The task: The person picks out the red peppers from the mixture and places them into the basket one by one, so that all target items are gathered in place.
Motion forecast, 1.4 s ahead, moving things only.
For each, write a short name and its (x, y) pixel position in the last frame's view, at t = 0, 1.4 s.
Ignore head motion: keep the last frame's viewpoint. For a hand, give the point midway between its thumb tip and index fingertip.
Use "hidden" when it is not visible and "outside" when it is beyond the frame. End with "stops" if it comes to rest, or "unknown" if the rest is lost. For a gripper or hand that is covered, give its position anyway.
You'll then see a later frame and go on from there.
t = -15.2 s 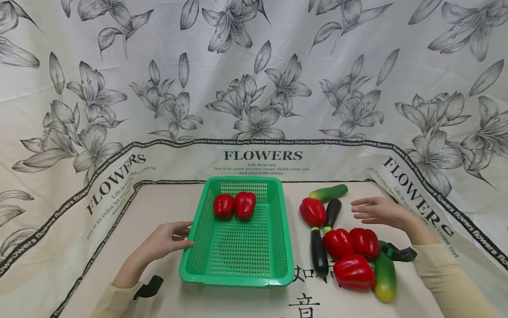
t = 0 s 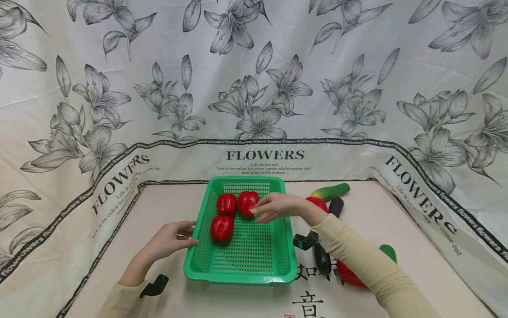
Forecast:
right hand: (265, 210) (320, 212)

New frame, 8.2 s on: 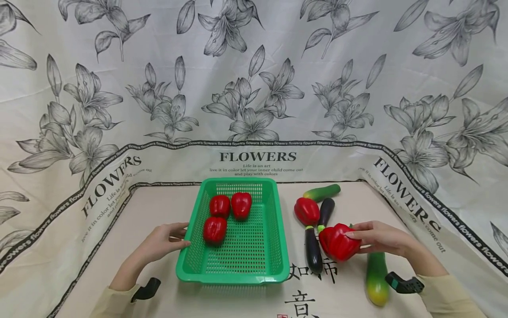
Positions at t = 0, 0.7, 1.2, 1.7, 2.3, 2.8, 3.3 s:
red bell pepper: hidden (331, 231) (319, 224) (307, 215) (294, 212) (283, 210) hidden

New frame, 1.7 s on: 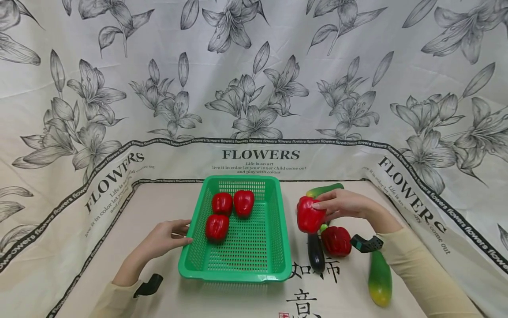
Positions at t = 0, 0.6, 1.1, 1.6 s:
red bell pepper: (310, 215) (298, 211) (286, 209) hidden
right hand: (325, 203) (310, 199) (298, 198) unknown

